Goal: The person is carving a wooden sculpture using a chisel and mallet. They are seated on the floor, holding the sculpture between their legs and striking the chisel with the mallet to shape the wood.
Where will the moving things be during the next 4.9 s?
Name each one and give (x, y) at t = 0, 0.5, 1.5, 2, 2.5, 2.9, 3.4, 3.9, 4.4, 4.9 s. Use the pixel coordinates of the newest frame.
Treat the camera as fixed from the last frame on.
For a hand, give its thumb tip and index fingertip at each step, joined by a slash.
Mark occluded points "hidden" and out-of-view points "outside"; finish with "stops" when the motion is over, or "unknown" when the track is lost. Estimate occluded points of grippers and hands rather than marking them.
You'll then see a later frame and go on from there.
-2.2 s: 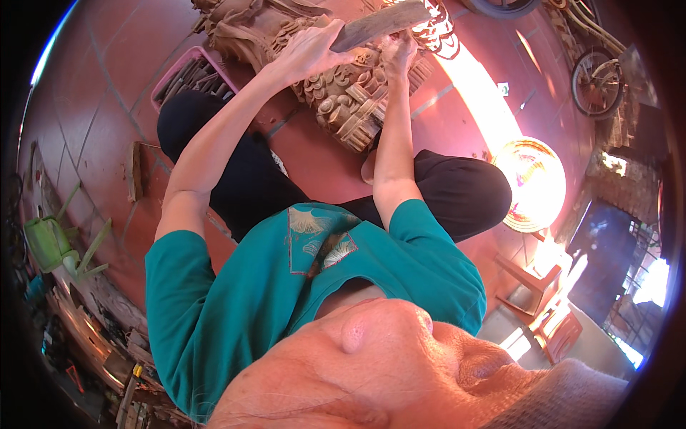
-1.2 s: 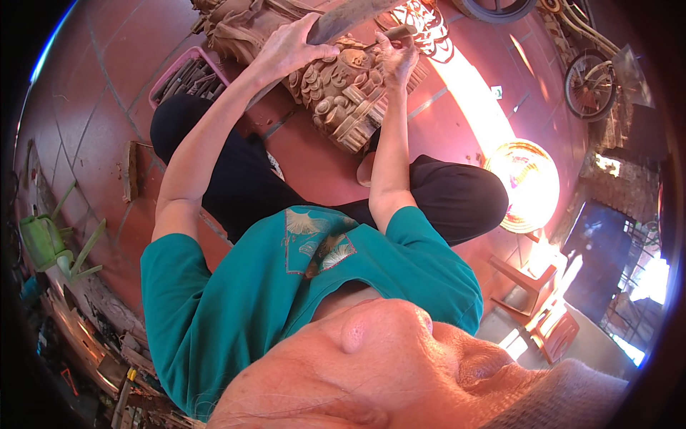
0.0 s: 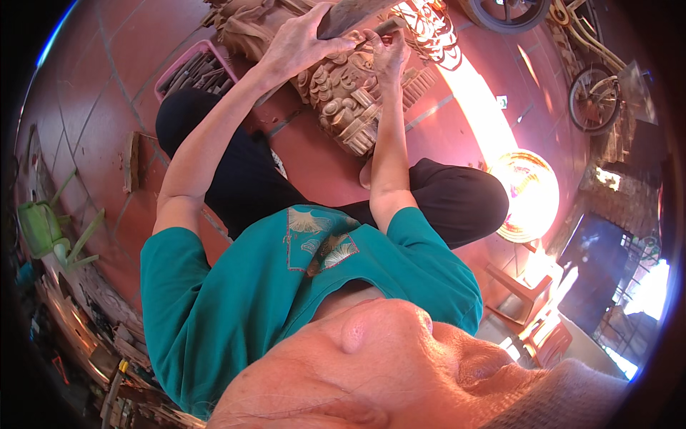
long wooden mallet stick: (333, 23) (328, 22) (294, 45) (300, 42) (304, 39) (310, 39) (312, 40) (317, 41) (325, 44) (334, 51)
carving chisel: (379, 31) (368, 28) (338, 14) (339, 16) (343, 17) (359, 19) (360, 22) (360, 26) (371, 29) (376, 42)
left hand: (354, 45)/(333, 10) (347, 45)/(327, 9) (320, 39)/(308, 29) (322, 46)/(309, 38) (328, 47)/(316, 41) (334, 47)/(322, 39) (336, 50)/(320, 36) (339, 55)/(318, 32) (339, 62)/(321, 35) (346, 69)/(331, 30)
right hand: (366, 30)/(380, 30) (353, 27)/(369, 25) (326, 27)/(342, 12) (327, 27)/(340, 14) (332, 29)/(343, 18) (344, 27)/(359, 19) (344, 27)/(360, 18) (346, 30)/(364, 22) (354, 32)/(369, 25) (356, 40)/(369, 27)

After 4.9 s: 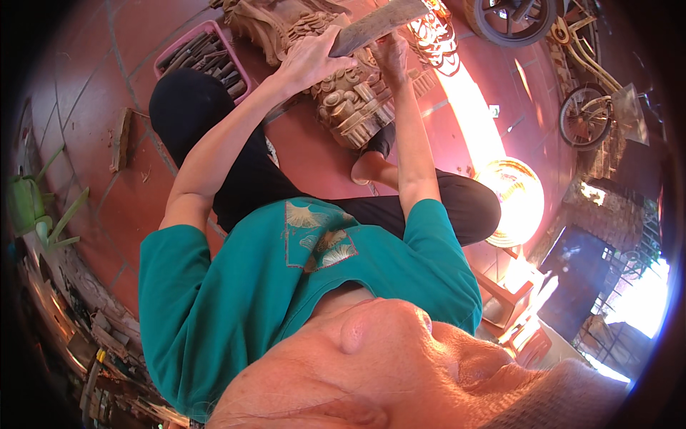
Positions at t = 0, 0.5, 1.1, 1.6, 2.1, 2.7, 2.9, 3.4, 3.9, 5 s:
long wooden mallet stick: (344, 42) (334, 32) (339, 36) (341, 42) (340, 38) (341, 37) (342, 39) (342, 38) (348, 42) (349, 42)
carving chisel: (382, 40) (387, 31) (386, 32) (386, 39) (384, 34) (393, 32) (393, 34) (392, 34) (390, 40) (399, 35)
left hand: (354, 61)/(344, 22) (346, 51)/(329, 21) (351, 55)/(339, 16) (352, 61)/(340, 25) (349, 58)/(335, 25) (354, 57)/(338, 23) (356, 59)/(342, 18) (356, 60)/(342, 17) (356, 61)/(341, 31) (360, 63)/(345, 28)
right hand: (362, 36)/(377, 25) (370, 32)/(379, 28) (367, 36)/(374, 31) (363, 37)/(372, 31) (364, 37)/(373, 33) (378, 34)/(382, 30) (375, 36)/(380, 31) (373, 36)/(380, 32) (367, 38)/(376, 32) (379, 41)/(385, 35)

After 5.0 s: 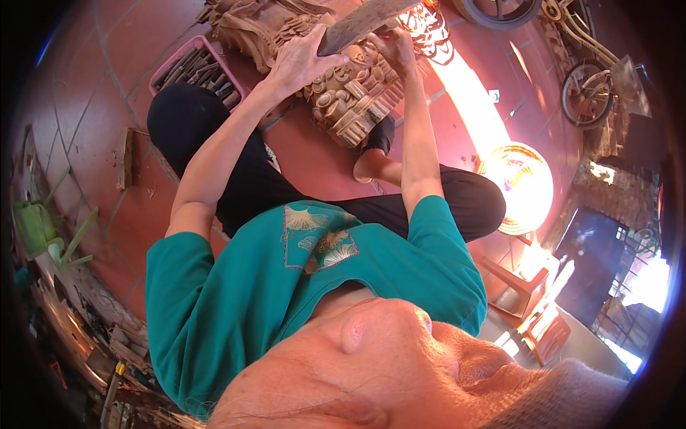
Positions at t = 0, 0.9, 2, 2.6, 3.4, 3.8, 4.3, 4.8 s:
long wooden mallet stick: (333, 40) (342, 39) (341, 39) (340, 39) (351, 43) (335, 10) (340, 15) (348, 27)
carving chisel: (386, 28) (385, 35) (394, 34) (396, 35) (394, 41) (396, 33) (390, 34) (388, 37)
left hand: (347, 60)/(328, 26) (351, 58)/(334, 29) (358, 56)/(339, 28) (354, 59)/(337, 30) (353, 64)/(341, 30) (348, 31)/(338, 5) (356, 37)/(337, 17) (354, 49)/(339, 20)
right hand: (366, 36)/(372, 29) (363, 34)/(369, 28) (373, 37)/(375, 32) (377, 39)/(379, 39) (369, 37)/(370, 30) (381, 33)/(383, 28) (375, 35)/(378, 29) (371, 32)/(379, 24)

